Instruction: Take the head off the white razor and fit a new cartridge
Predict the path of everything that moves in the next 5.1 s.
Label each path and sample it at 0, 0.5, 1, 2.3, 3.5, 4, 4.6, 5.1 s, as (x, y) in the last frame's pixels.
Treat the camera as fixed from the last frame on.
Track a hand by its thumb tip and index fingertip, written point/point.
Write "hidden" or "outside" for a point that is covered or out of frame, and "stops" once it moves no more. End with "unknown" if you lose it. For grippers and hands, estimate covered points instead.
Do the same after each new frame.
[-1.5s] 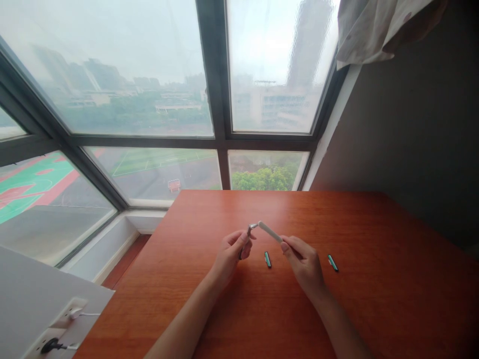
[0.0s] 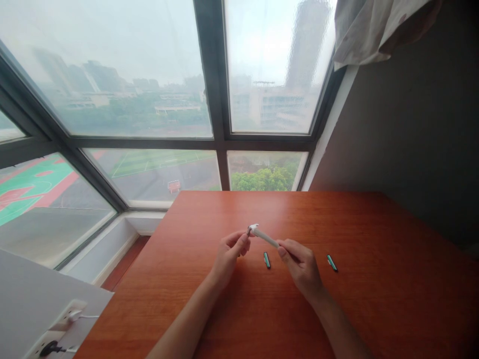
right hand: (280, 250)/(272, 247) (282, 247)/(275, 244) (283, 245)/(277, 242) (285, 247)/(279, 248) (281, 248)/(274, 243) (284, 243)/(278, 241) (286, 239)/(280, 241) (285, 244)/(282, 244)

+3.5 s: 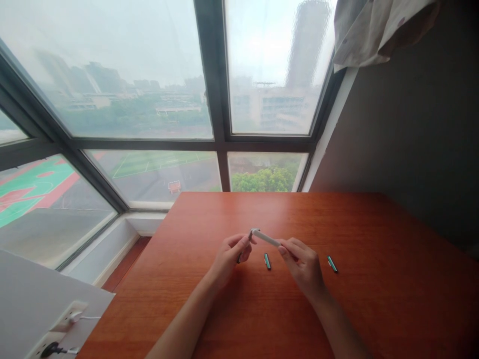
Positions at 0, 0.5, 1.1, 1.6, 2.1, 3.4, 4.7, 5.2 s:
silver razor handle: (245, 246) (243, 243) (244, 243) (248, 242) (250, 243) (250, 243) (251, 243) (260, 247)
white toothbrush: (279, 245) (282, 240) (284, 240) (286, 244) (300, 245) (320, 257) (321, 261) (321, 261)
black and green razor cartridge: (267, 262) (267, 262) (267, 262) (267, 262) (267, 262) (267, 262) (264, 239) (277, 237)
left hand: (248, 238)/(256, 244) (245, 235)/(251, 242) (247, 237)/(255, 239) (251, 239)/(256, 240) (254, 240)/(259, 242) (255, 239)/(259, 243) (254, 243)/(259, 240) (259, 246)/(268, 248)
right hand: (281, 249)/(274, 244) (284, 244)/(278, 242) (286, 240)/(280, 242) (285, 245)/(282, 245) (298, 244)/(297, 238) (318, 253)/(320, 247) (265, 248)/(262, 240) (283, 242)/(276, 231)

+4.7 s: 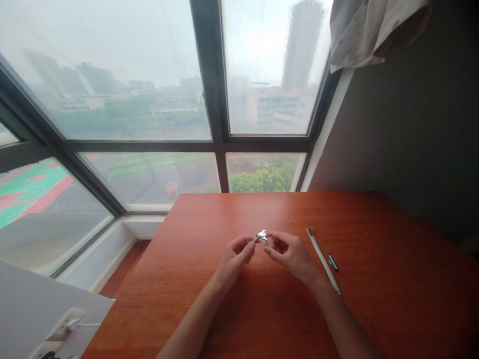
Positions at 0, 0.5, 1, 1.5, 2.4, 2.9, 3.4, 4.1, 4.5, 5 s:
silver razor handle: (252, 244) (262, 248) (262, 248) (261, 248) (262, 250) stops
black and green razor cartridge: (266, 240) (279, 237) (277, 240) (275, 241) (275, 242) (277, 244) (277, 243) (279, 245) stops
left hand: (255, 244)/(261, 241) (261, 247)/(269, 248) (262, 248)/(269, 249) (262, 247)/(270, 250) (261, 247)/(270, 252) (263, 250)/(270, 256) (263, 248)/(271, 256) (264, 250)/(271, 257) (263, 249)/(270, 255) (266, 252)/(272, 257)
right hand: (266, 249)/(263, 241) (284, 242)/(277, 232) (284, 244)/(275, 233) (281, 247)/(272, 234) (278, 252)/(273, 237) (279, 254)/(275, 238) (280, 253)/(275, 239) (280, 254)/(276, 240) stops

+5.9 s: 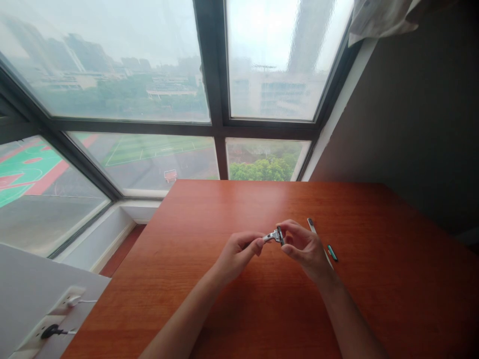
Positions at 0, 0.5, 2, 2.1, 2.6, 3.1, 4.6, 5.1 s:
left hand: (264, 242)/(269, 246) (265, 243)/(270, 249) (266, 244)/(265, 257) (266, 244)/(268, 256) (266, 244)/(266, 259) (265, 245)/(270, 251) (264, 241)/(268, 248) (263, 240)/(267, 246)

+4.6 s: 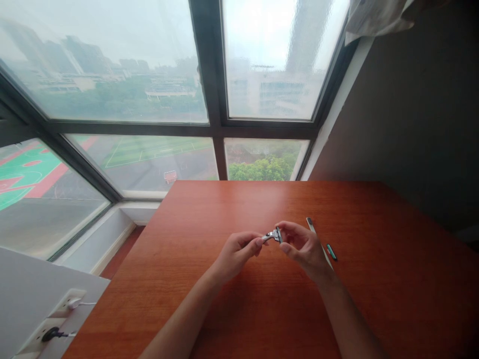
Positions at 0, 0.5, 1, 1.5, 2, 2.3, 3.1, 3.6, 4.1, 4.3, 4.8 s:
silver razor handle: (263, 239) (263, 238) (262, 239) (257, 234) (261, 238) (261, 238) (262, 237) (264, 239) (266, 239) (270, 240) (308, 241)
black and green razor cartridge: (279, 234) (279, 235) (279, 234) (272, 228) (276, 233) (276, 233) (266, 215) (261, 216) (261, 217) (264, 217) (301, 220)
left hand: (263, 241)/(267, 248) (262, 240)/(267, 246) (264, 241)/(267, 247) (257, 235)/(263, 239) (261, 240)/(266, 246) (261, 240)/(266, 247) (267, 239)/(269, 233) (268, 242)/(267, 233) (270, 244)/(270, 232) (270, 248)/(271, 233) (267, 248)/(269, 238)
right hand: (279, 245)/(276, 229) (277, 244)/(277, 230) (278, 244)/(277, 227) (281, 238)/(278, 222) (277, 244)/(273, 227) (277, 243)/(274, 227) (267, 237)/(264, 238) (267, 236)/(264, 238) (266, 238)/(263, 237) (269, 237)/(266, 238) (306, 234)/(307, 242)

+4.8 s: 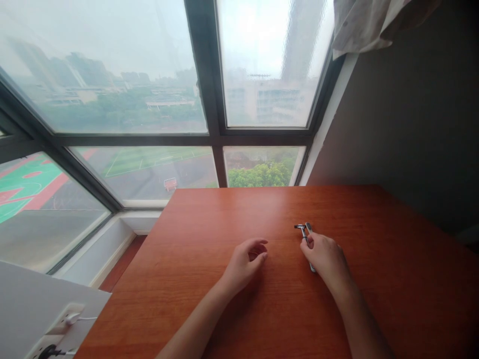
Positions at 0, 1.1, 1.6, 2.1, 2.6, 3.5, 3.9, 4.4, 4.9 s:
right hand: (306, 240)/(308, 247) (307, 240)/(308, 245) (307, 240)/(308, 245) (269, 241)/(266, 242) (260, 249)/(259, 259) (262, 252)/(260, 261) stops

